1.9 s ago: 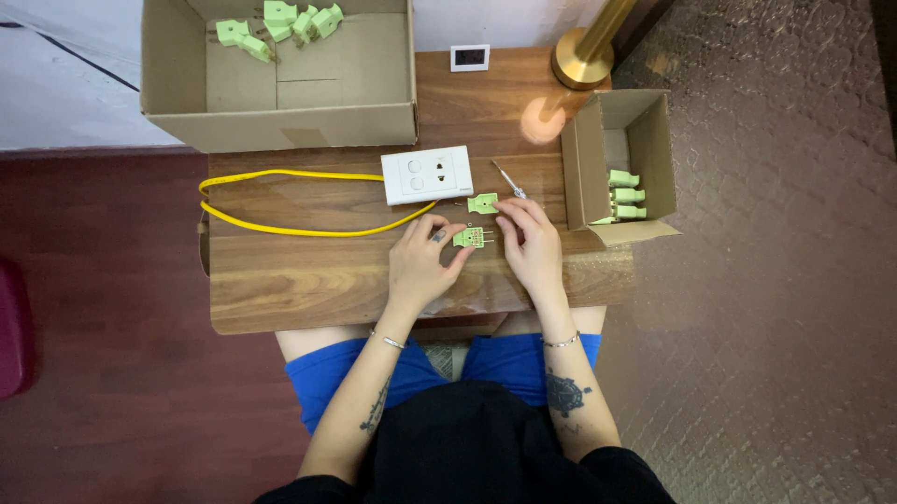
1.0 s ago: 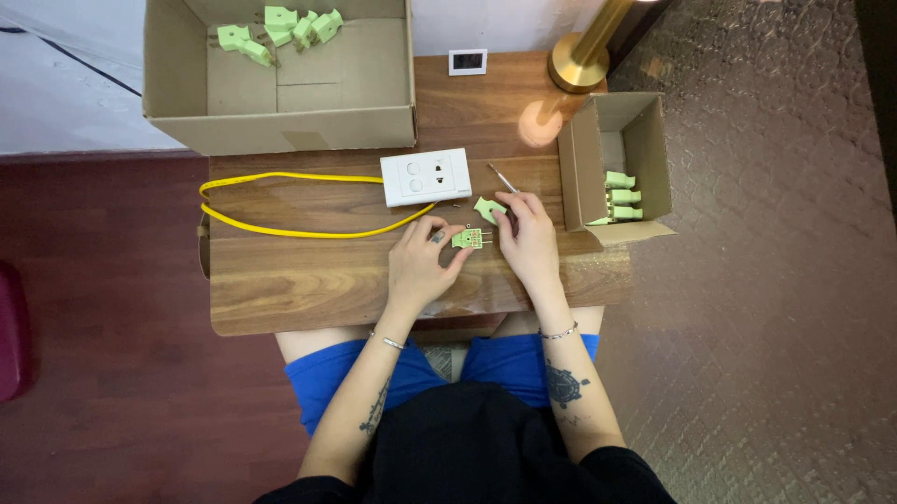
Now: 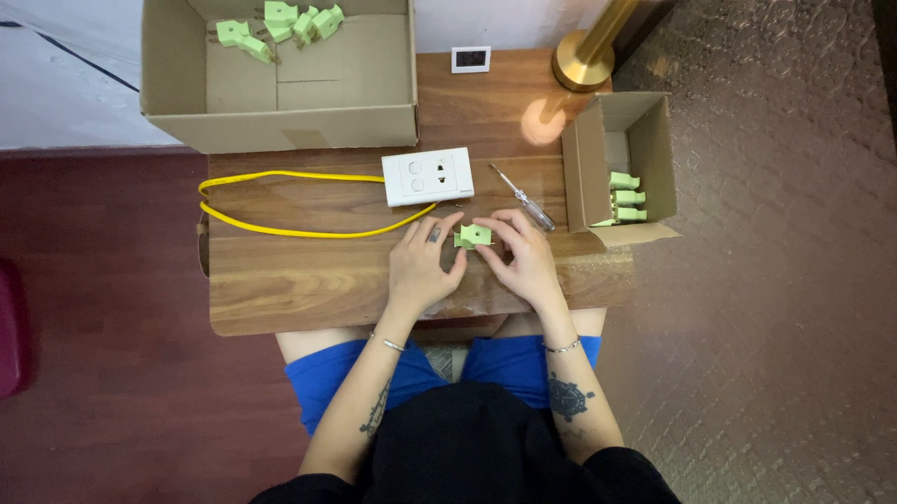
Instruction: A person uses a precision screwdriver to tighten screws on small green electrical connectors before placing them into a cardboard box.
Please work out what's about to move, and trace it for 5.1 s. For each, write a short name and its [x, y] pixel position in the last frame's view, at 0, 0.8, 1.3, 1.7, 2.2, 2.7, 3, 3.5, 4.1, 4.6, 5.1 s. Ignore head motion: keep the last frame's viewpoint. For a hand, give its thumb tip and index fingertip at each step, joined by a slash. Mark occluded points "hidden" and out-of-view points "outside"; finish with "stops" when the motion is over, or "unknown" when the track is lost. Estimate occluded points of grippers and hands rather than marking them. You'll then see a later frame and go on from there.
left hand: [462, 254]/[464, 220] [458, 253]/[463, 230] [463, 246]/[458, 240] [465, 248]/[462, 241] [445, 235]/[461, 225] [444, 235]/[459, 228] [448, 234]/[453, 232] [451, 227]/[449, 228] [469, 241]/[467, 235] [472, 247]/[471, 234] [471, 250]/[473, 232]
right hand: [478, 248]/[476, 223] [473, 252]/[472, 230] [475, 249]/[472, 232] [479, 251]/[481, 244] [478, 250]/[482, 246] [479, 250]/[483, 246] [478, 249]/[483, 245] [479, 249]/[483, 244] [480, 248]/[482, 236] stops

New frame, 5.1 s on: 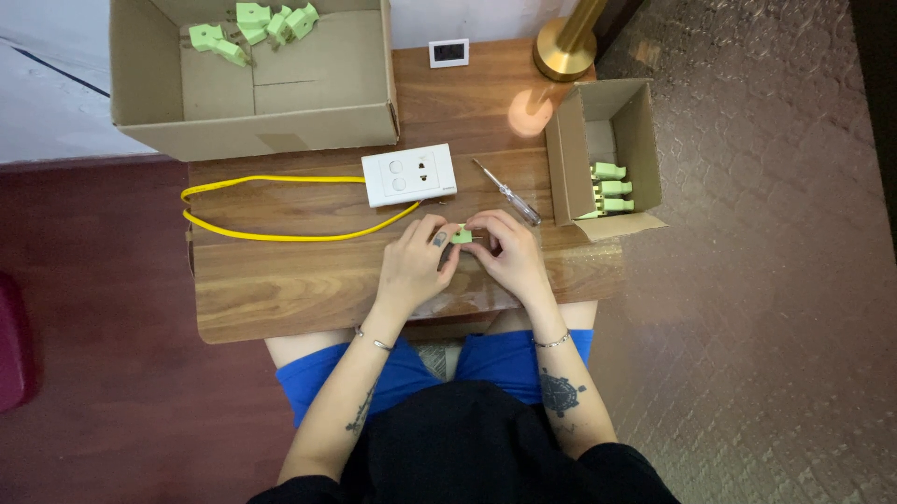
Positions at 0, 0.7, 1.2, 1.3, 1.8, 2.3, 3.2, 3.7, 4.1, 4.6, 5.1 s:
green plug body with metal prongs: [461, 235] [458, 236] [462, 234] [462, 234] [464, 237] [462, 237] [445, 211] [437, 211] stops
left hand: [455, 249]/[456, 231] [455, 246]/[457, 234] [454, 247]/[456, 238] [454, 246]/[456, 239] [456, 251]/[457, 239] [458, 254]/[456, 240] [444, 223]/[443, 213] [438, 221]/[438, 213] stops
right hand: [467, 247]/[468, 229] [467, 246]/[467, 228] [468, 246]/[466, 228] [467, 246]/[467, 228] [467, 246]/[466, 228] [465, 245]/[463, 225] [488, 224]/[478, 203] [473, 232]/[466, 225] [455, 217]/[450, 214] [447, 217]/[445, 209] [454, 216]/[452, 213]

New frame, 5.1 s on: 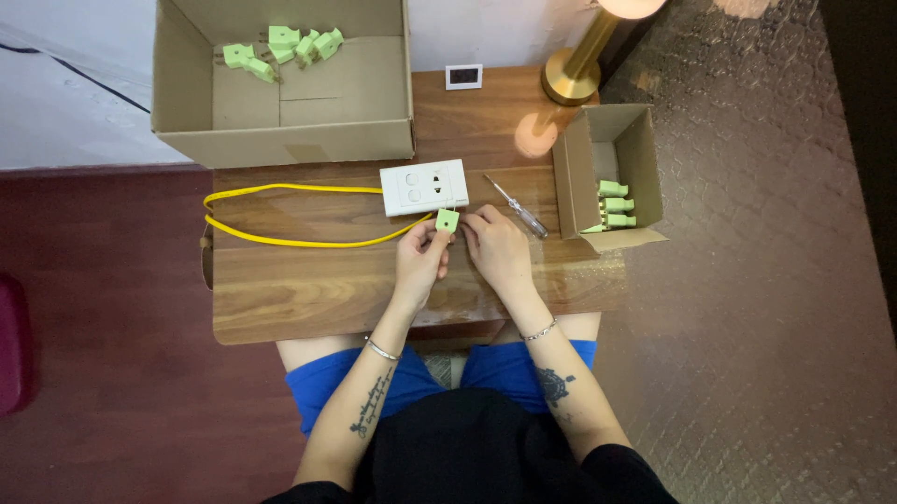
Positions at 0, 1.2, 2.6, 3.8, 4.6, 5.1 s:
green plug body with metal prongs: [447, 221] [467, 227] stops
clear-handled precision screwdriver: [516, 206] [516, 206] [516, 206] [517, 248] [498, 254] [495, 250]
left hand: [449, 229]/[450, 223] [465, 242]/[464, 228] stops
right hand: [465, 227]/[463, 224] [475, 238]/[476, 233] [490, 228]/[484, 221] [528, 267]/[529, 258] [511, 272]/[512, 263] [500, 262]/[513, 264]

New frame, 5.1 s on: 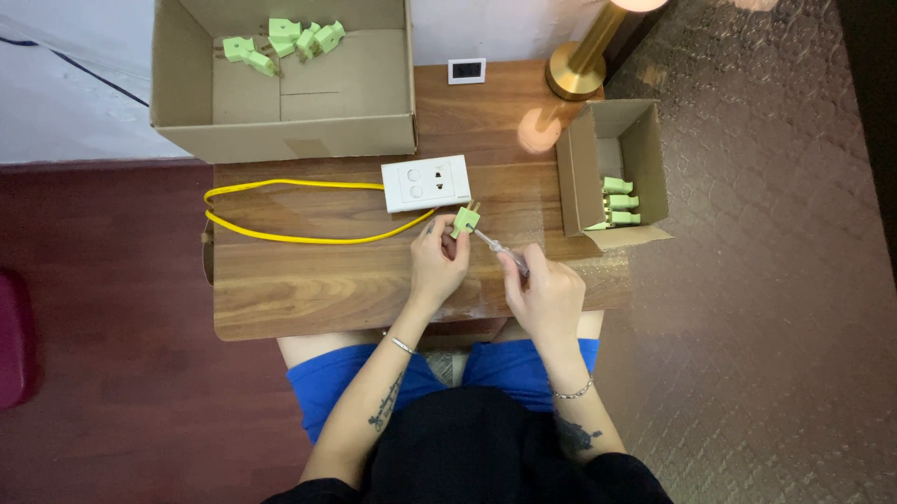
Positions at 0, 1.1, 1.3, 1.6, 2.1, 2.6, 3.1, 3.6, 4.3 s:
right hand: [502, 259]/[515, 261] [512, 257]/[514, 232] [512, 253]/[513, 230] [514, 251]/[509, 238] [516, 253]/[523, 242] [510, 260]/[513, 250] stops

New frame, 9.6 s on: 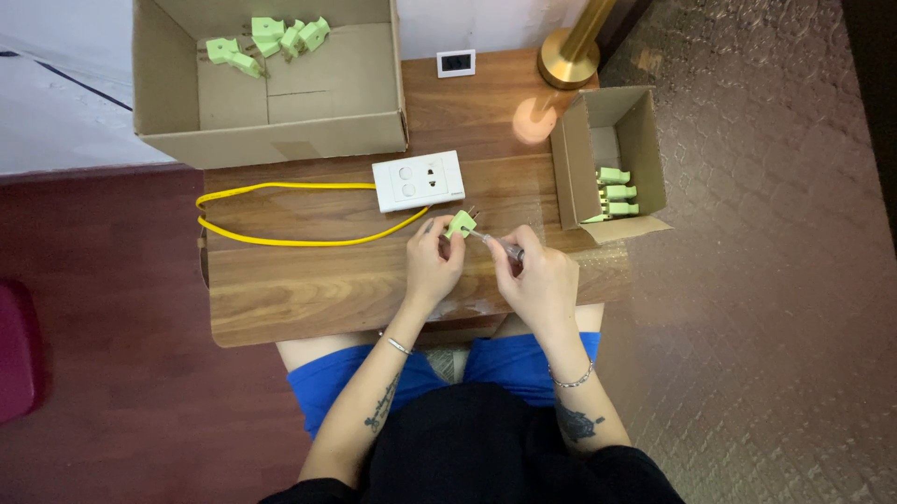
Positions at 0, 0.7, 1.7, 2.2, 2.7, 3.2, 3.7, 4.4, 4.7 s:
clear-handled precision screwdriver: [489, 241] [492, 246] [490, 244] [492, 244] [492, 244] [494, 242] [494, 249] [513, 193] [511, 188]
right hand: [491, 247]/[505, 252] [495, 258]/[504, 255] [493, 252]/[511, 254] [494, 248]/[510, 255] [492, 246]/[510, 254] [494, 245]/[512, 252] [497, 259]/[507, 258] [508, 212]/[519, 223] [505, 204]/[517, 213]

